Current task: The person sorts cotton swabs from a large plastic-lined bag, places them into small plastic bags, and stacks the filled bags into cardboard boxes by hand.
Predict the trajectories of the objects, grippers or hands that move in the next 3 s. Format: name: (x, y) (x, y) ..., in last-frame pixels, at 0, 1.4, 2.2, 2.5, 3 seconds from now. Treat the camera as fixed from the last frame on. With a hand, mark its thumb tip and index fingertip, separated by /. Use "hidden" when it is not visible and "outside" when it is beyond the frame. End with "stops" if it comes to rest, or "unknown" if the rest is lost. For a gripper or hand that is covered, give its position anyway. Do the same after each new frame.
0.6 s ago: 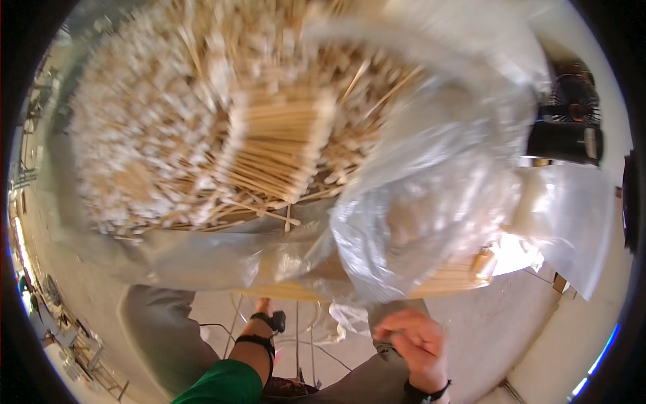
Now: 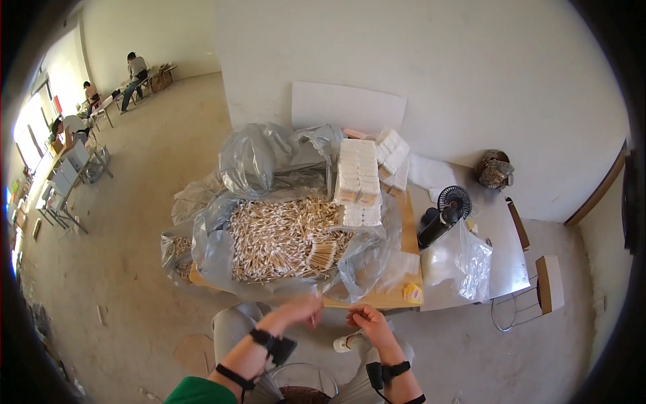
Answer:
large translucent gray plastic bag: (271, 162) (271, 162) (262, 160) (264, 164) (250, 133)
left hand: (322, 303)/(319, 317) (268, 242)/(258, 228) (267, 189)/(263, 176) (243, 158)/(235, 136) (212, 43)/(216, 38)
right hand: (354, 316)/(350, 310) (281, 190)/(285, 191) (311, 258)/(307, 248) (322, 258)/(318, 249) (327, 261)/(323, 255)

